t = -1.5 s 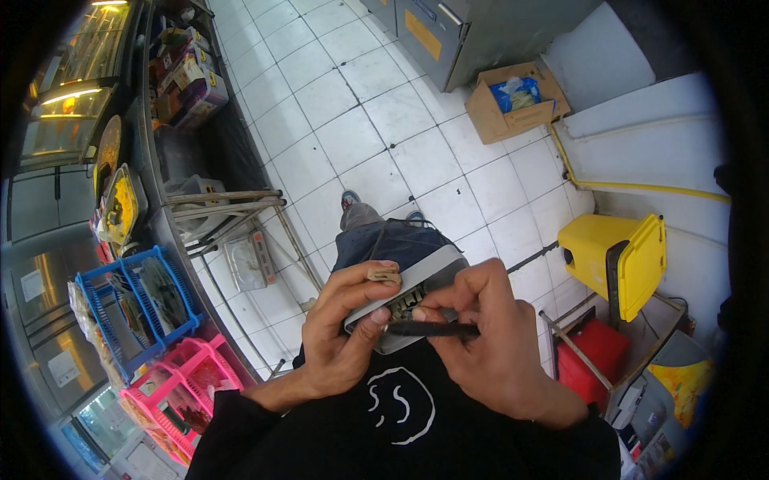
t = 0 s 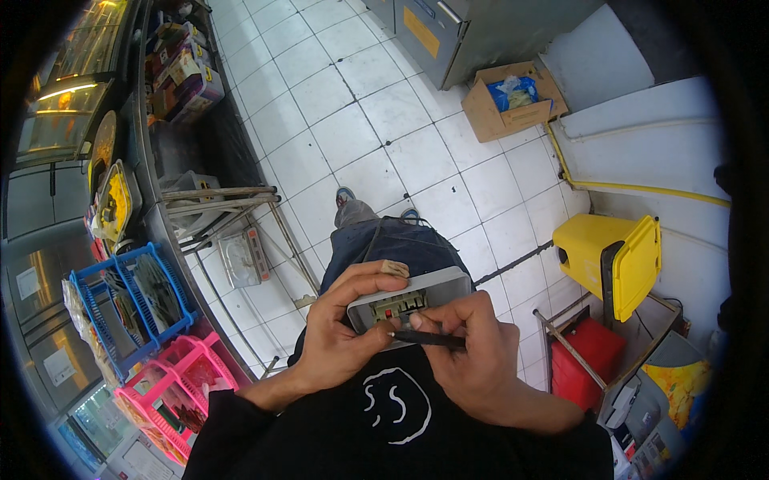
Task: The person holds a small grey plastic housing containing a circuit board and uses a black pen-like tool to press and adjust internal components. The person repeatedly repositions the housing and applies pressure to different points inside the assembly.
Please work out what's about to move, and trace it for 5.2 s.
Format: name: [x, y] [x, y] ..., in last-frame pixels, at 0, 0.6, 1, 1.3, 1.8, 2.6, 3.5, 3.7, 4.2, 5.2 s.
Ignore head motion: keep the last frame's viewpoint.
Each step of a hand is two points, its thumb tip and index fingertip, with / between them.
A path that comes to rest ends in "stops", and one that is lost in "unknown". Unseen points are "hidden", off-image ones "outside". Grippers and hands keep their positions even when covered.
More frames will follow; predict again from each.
grey plastic housing with circuit board: [410, 306] [411, 309] [411, 309] [412, 314] [413, 324] [418, 332] [417, 345] [417, 346] [417, 344] [417, 314]
black pen-like tool: [433, 340] [434, 342] [433, 346] [423, 339] [420, 264] [440, 266] [422, 299] [421, 298] [445, 289] [436, 325]
left hand: [388, 327]/[404, 285] [391, 328]/[405, 286] [396, 325]/[405, 284] [396, 332]/[406, 286] [398, 336]/[413, 297] [396, 343]/[424, 304] [404, 358]/[430, 324] [405, 358]/[431, 325] [403, 355]/[424, 323] [399, 327]/[412, 289]
right hand: [413, 327]/[448, 317] [414, 327]/[447, 326] [410, 326]/[439, 327] [413, 329]/[434, 319] [423, 331]/[436, 259] [413, 337]/[437, 280] [422, 351]/[438, 310] [423, 350]/[438, 310] [425, 352]/[450, 293] [422, 333]/[439, 298]

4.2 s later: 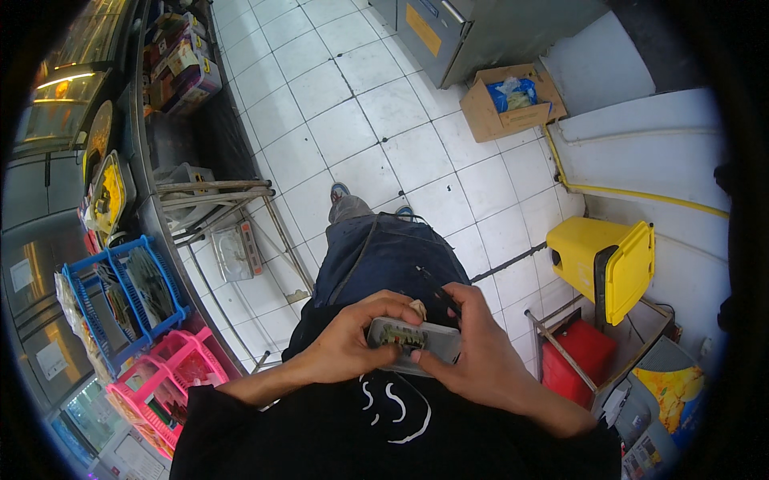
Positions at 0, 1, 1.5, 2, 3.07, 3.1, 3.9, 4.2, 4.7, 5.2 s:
grey plastic housing with circuit board: [413, 344] [415, 315] [413, 314] [414, 321] [415, 319] [415, 319] [419, 329] [415, 339] [415, 342] [412, 332]
black pen-like tool: [442, 290] [434, 326] [439, 309] [434, 304] [414, 323] [416, 322] [438, 292] [431, 304] [430, 307] [428, 343]
left hand: [399, 355]/[420, 323] [396, 328]/[411, 290] [388, 329]/[406, 293] [394, 336]/[410, 299] [395, 334]/[410, 299] [395, 333]/[409, 298] [401, 338]/[423, 305] [399, 349]/[423, 315] [397, 354]/[423, 321] [395, 348]/[416, 308]
right hand: [421, 352]/[447, 294] [419, 334]/[438, 300] [425, 326]/[443, 304] [427, 327]/[459, 289] [424, 336]/[452, 293] [425, 336]/[452, 293] [416, 337]/[435, 281] [418, 342]/[433, 296] [417, 346]/[427, 296] [416, 350]/[430, 297]

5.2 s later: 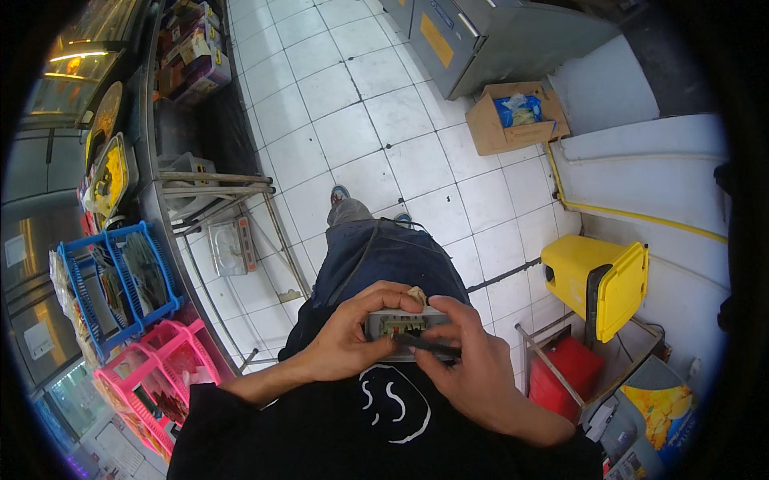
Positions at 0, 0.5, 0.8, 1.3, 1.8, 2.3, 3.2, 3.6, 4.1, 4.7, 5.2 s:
grey plastic housing with circuit board: [415, 334] [416, 330] [419, 330] [420, 327] [421, 323] [420, 318] [409, 321] [412, 338] [413, 336] [417, 347] [417, 349]
black pen-like tool: [430, 346] [443, 334] [445, 322] [456, 325] [468, 324] [451, 334] [480, 316] [466, 289] [463, 284] [447, 287] [444, 297]
left hand: [395, 349]/[420, 311] [375, 347]/[419, 306] [379, 349]/[420, 308] [381, 349]/[421, 305] [386, 343]/[423, 299] [398, 338]/[423, 296] [396, 331]/[412, 296] [392, 351]/[414, 319] [399, 349]/[418, 316] [399, 356]/[426, 328] [397, 361]/[426, 328]
right hand: [417, 352]/[435, 300] [432, 344]/[453, 305] [435, 335]/[460, 307] [430, 325]/[464, 311] [433, 320]/[468, 314] [426, 324]/[464, 319] [437, 326]/[481, 284] [416, 357]/[451, 275] [421, 347]/[447, 282] [417, 354]/[438, 290] [416, 356]/[437, 303]

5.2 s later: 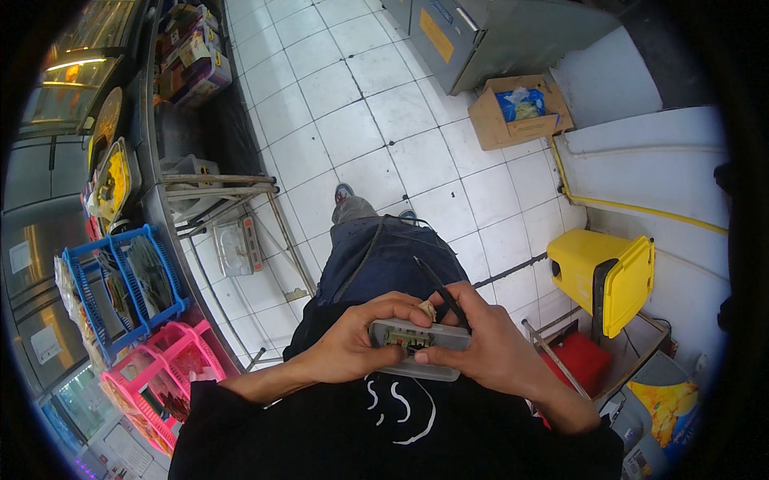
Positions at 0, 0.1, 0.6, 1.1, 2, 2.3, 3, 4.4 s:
grey plastic housing with circuit board: [419, 348] [421, 348] [423, 331] [421, 327] [419, 329] [417, 331] [414, 335] [436, 336]
black pen-like tool: [446, 295] [446, 294] [448, 331] [453, 335] [446, 319] [440, 335] [481, 331] [543, 277]
small silver metal clip: hidden hidden hidden hidden hidden hidden [430, 348] [491, 279]
left hand: [400, 360]/[429, 327] [402, 361]/[431, 327] [395, 341]/[433, 301] [384, 350]/[425, 299] [384, 346]/[421, 300] [377, 343]/[425, 302] [370, 346]/[419, 302] [388, 258]/[388, 265]
right hand: [418, 356]/[439, 301] [421, 358]/[441, 304] [434, 348]/[450, 302] [433, 342]/[460, 310] [431, 334]/[455, 308] [425, 347]/[454, 320] [443, 344]/[467, 318] [503, 285]/[516, 272]

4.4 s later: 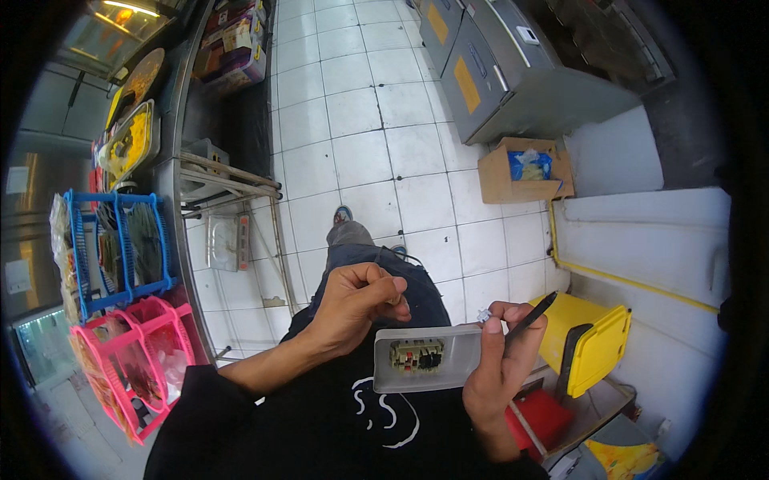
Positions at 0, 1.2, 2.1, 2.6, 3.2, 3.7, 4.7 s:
grey plastic housing with circuit board: [429, 358] [443, 330] [428, 318] [430, 319] stops
black pen-like tool: [527, 320] [541, 311] [479, 334] [454, 330] [460, 330] [464, 337] [471, 338]
small silver metal clip: [484, 316] [502, 299] [418, 327] [412, 324] [413, 326] stops
left hand: [397, 283]/[395, 290] [414, 320]/[430, 319] [406, 313]/[416, 308] [405, 313]/[417, 308] [406, 315]/[420, 305] stops
right hand: [494, 322]/[506, 313] [506, 309]/[518, 300] [433, 335]/[466, 318] [425, 327]/[452, 312] [424, 328]/[455, 317] [426, 332]/[458, 317] [425, 339]/[456, 320]

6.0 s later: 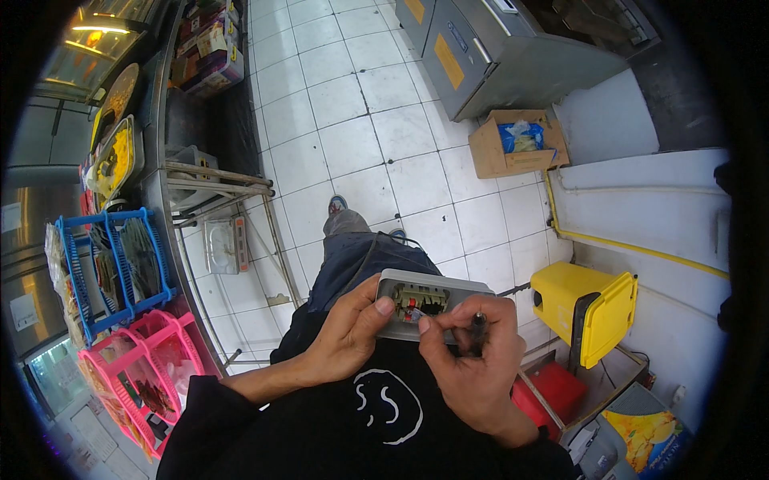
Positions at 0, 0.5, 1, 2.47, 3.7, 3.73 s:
grey plastic housing with circuit board: [433, 307] [433, 306] [433, 303] [442, 298] [440, 289] [440, 289]
black pen-like tool: [477, 330] [477, 328] [475, 325] [423, 331] [434, 308] [433, 309]
left hand: [390, 300]/[414, 290] [391, 298]/[414, 289] [393, 294]/[414, 289] [407, 288]/[424, 289] [401, 276]/[408, 291] [401, 276]/[409, 291]
right hand: [421, 329]/[457, 306] [421, 330]/[454, 307] [423, 328]/[453, 304] [419, 327]/[426, 305] [427, 312]/[430, 290] [425, 312]/[429, 290]

